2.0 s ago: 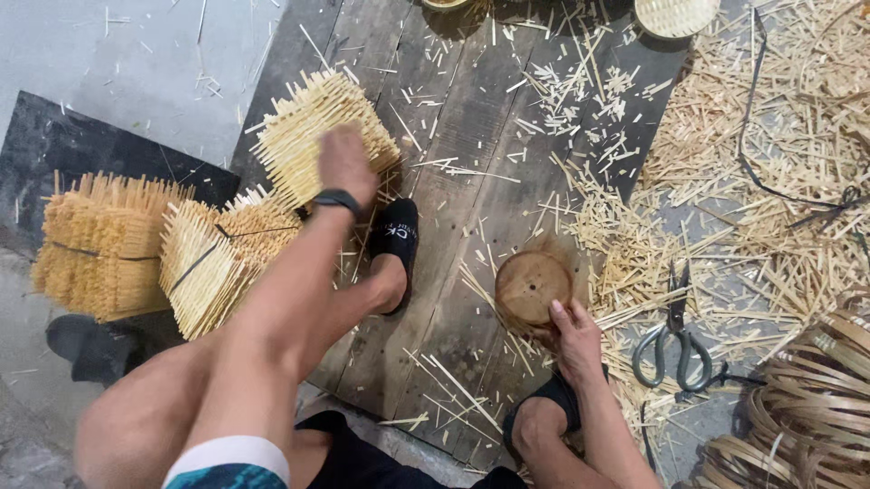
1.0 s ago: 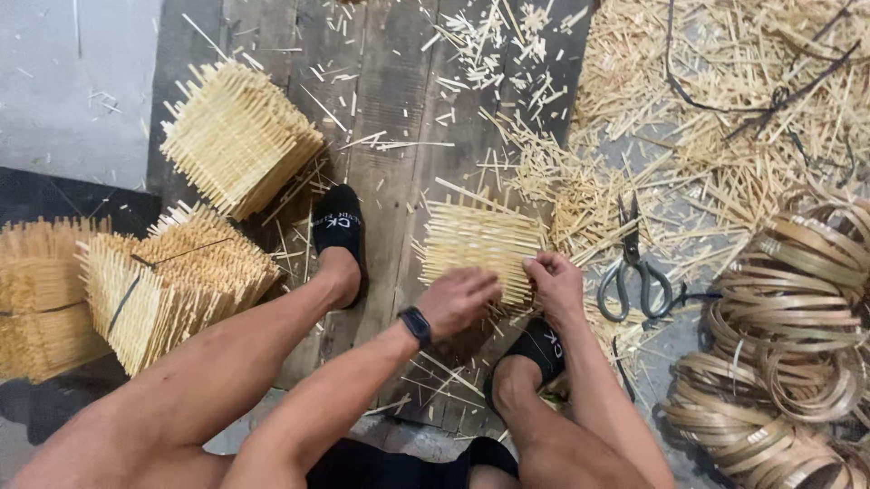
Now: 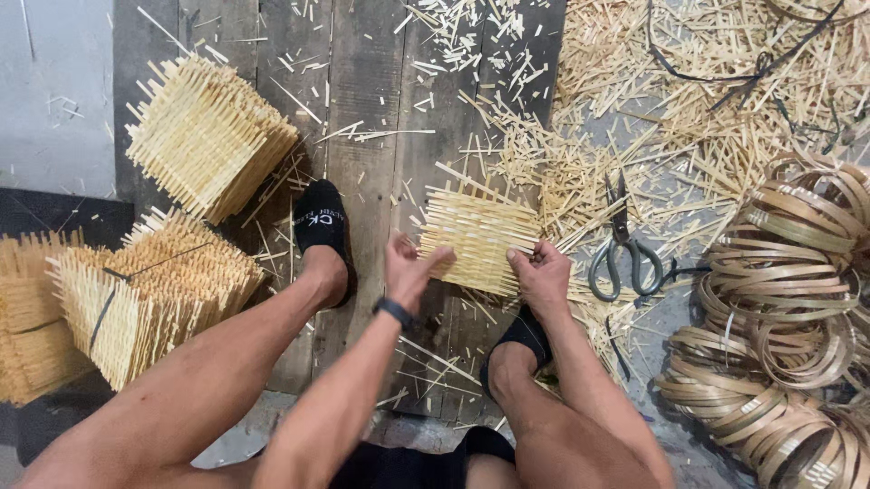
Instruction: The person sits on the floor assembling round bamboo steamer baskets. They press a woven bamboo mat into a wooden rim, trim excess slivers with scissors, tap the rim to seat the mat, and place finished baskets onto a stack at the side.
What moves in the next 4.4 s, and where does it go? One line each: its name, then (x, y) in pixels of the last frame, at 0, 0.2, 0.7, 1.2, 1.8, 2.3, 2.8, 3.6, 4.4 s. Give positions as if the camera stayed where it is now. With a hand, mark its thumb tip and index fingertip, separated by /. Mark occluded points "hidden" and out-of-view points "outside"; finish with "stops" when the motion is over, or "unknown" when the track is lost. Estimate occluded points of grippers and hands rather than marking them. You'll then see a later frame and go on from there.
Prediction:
thin bamboo rim ring: hidden hidden hidden hidden outside (836, 452) (644, 370) (584, 429) (502, 258)
thin bamboo rim ring: hidden hidden hidden hidden hidden hidden (591, 438) (594, 414) (635, 296)
left hand: (448, 248)/(405, 232) (465, 277)/(460, 268) (445, 288)/(439, 281) (468, 320)/(464, 309) (528, 339)/(526, 328) (577, 356)/(578, 333) (620, 335)/(638, 312) (567, 232)/(555, 313) (456, 200)/(468, 223)
right hand: (509, 249)/(514, 241) (509, 248)/(514, 245) (536, 269)/(551, 255) (841, 368)/outside outside outside (685, 408)/(730, 380) (593, 343)/(601, 345) (611, 323)/(639, 309)

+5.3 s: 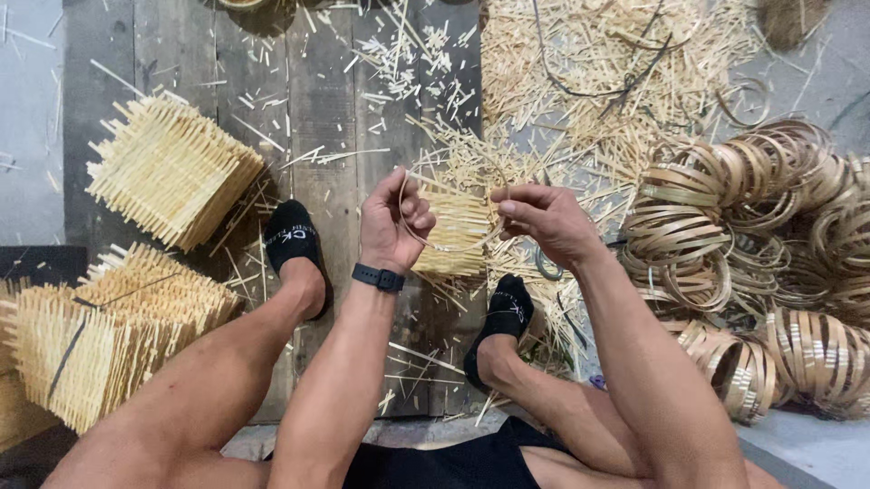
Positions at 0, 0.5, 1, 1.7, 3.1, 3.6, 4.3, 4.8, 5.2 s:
thin bamboo rim ring: (450, 213) (435, 233) (433, 236) (433, 234) (440, 236) (435, 237) (441, 247) (456, 221) (446, 232)
thin bamboo rim ring: (568, 242) (569, 235) (569, 235) (569, 235) (569, 235) (569, 235) (579, 248) (653, 282) hidden
round wooden mold with block base: hidden hidden hidden hidden hidden hidden (440, 249) (456, 225) (446, 233)
left hand: (397, 169)/(404, 182) (400, 222)/(398, 211) (403, 227)/(396, 220) (406, 220)/(399, 221) (449, 197)/(447, 199) (451, 216)/(451, 201) (443, 280)/(442, 248) (472, 244)/(465, 213) (455, 260)/(453, 212)
right hand: (506, 204)/(497, 199) (465, 227)/(470, 218) (466, 230)/(471, 223) (465, 228)/(469, 221) (462, 214)/(465, 217) (506, 203)/(510, 206) (565, 275)/(562, 269) (632, 281)/(646, 275) (547, 269)/(565, 249)

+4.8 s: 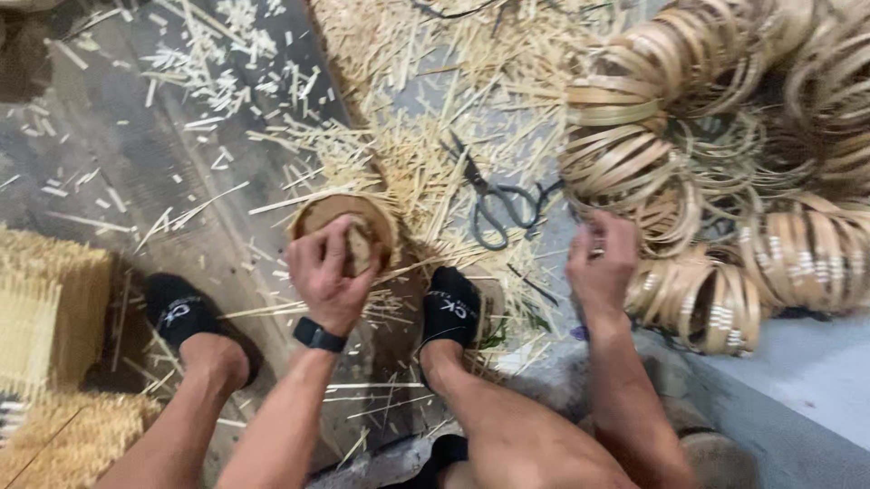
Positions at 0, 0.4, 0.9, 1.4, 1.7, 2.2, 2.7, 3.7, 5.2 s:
thin bamboo rim ring: (343, 236) (349, 241) (364, 233) (360, 234) (359, 238) (352, 234) (351, 238) (344, 237) (358, 240)
round wooden mold with block base: (344, 240) (350, 242) (365, 236) (360, 235) (359, 240) (352, 236) (353, 237) (346, 238) (362, 242)
large metal scissors: (485, 192) (485, 192) (438, 221) (432, 210) (441, 210) (436, 209) (430, 213) (427, 215) (417, 212)
left hand: (375, 252)/(348, 225) (374, 264)/(345, 218) (384, 260)/(362, 221) (385, 259)/(364, 217) (373, 266)/(367, 225) (372, 257)/(337, 215) (367, 252)/(337, 215) (378, 254)/(348, 215) (374, 270)/(358, 224)
right hand: (576, 227)/(591, 214) (489, 228)/(503, 198) (446, 237)/(469, 214) (448, 216)/(459, 204) (463, 211)/(469, 202) (455, 210)/(462, 202) (446, 214)/(461, 208) (449, 214)/(462, 208) (439, 225)/(450, 204)

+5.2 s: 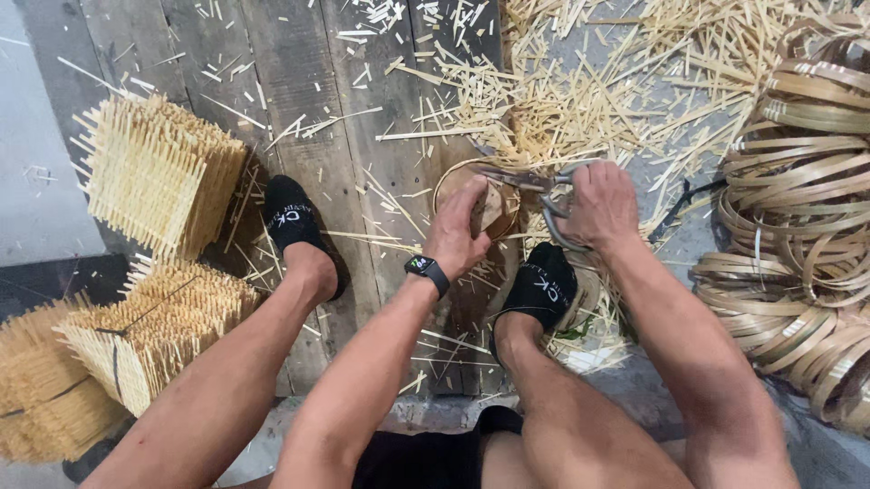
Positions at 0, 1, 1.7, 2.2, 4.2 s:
thin bamboo rim ring: (476, 200) (487, 222) (490, 235) (487, 230) hidden
round wooden mold with block base: (478, 202) (487, 224) (489, 236) (487, 226) (518, 204)
large metal scissors: (544, 185) (610, 168) (615, 161) stops
left hand: (481, 234)/(482, 182) (490, 215)/(465, 182) (478, 205)/(468, 191) (454, 228)/(462, 229) (399, 142)/(407, 120)
right hand: (561, 204)/(582, 185) (598, 207)/(640, 162) (507, 208)/(516, 201) (522, 235)/(520, 236) (527, 211)/(520, 202)

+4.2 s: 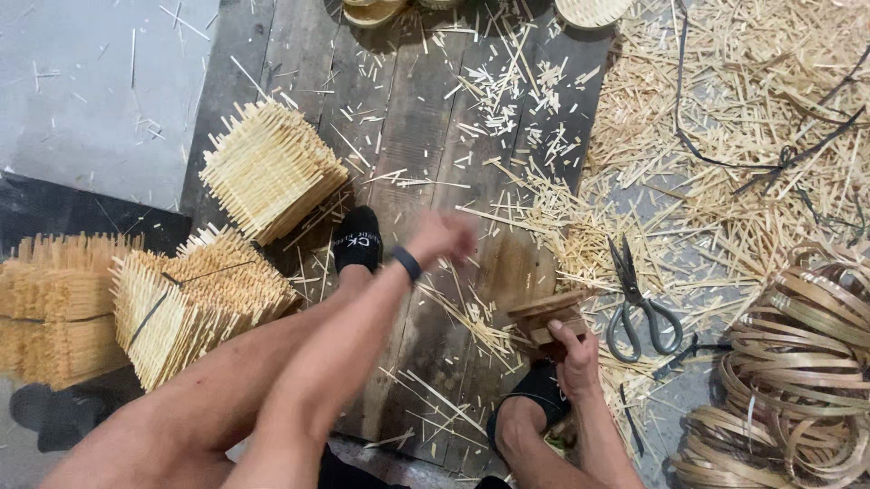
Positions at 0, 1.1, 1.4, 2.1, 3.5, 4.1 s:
square woven bamboo mat: (265, 166) (247, 127) (490, 277) (502, 289) (506, 301) (506, 301)
thin bamboo rim ring: hidden hidden hidden hidden (713, 427) (601, 436)
round wooden mold with block base: (549, 316) (499, 281) hidden hidden hidden hidden
left hand: (474, 233)/(485, 218) (249, 138)/(255, 138) (473, 315)/(492, 298) (466, 280)/(458, 264) (601, 395)/(618, 370) (563, 286)/(590, 342)
right hand: (557, 325)/(551, 315) (540, 312)/(530, 313) (549, 305)/(538, 302) (526, 304)/(539, 303) (729, 484)/(729, 468) (596, 371)/(606, 358)

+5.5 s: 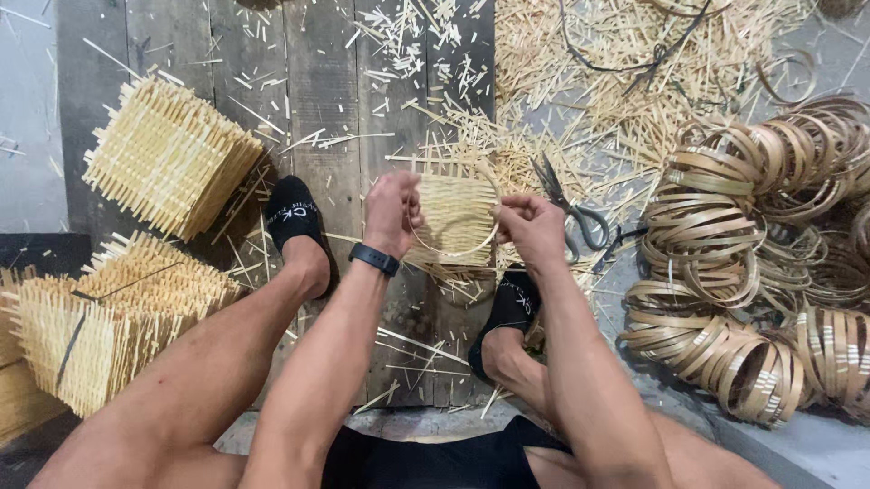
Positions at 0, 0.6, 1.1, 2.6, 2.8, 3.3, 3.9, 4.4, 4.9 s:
thin bamboo rim ring: (454, 211) (444, 224) (442, 224) (447, 217) (448, 218) (442, 213) (447, 215) (450, 209) (465, 205)
large metal scissors: (565, 208) (565, 208) (565, 208) (565, 208) (565, 208) (565, 208) (565, 208) (564, 212) (559, 234)
left hand: (415, 176)/(414, 183) (409, 210)/(406, 205) (408, 208)/(402, 205) (455, 174)/(456, 173) (456, 174)/(451, 176) (427, 153)/(430, 166) (446, 186)/(444, 174) (449, 256)/(456, 240) (468, 235)/(465, 190)
right hand: (497, 208)/(498, 206) (479, 219)/(485, 213) (477, 217)/(483, 211) (445, 244)/(443, 262) (476, 198)/(478, 205) (466, 166)/(469, 174) (665, 176)/(678, 172) (567, 246)/(583, 230) (546, 263)/(562, 257)

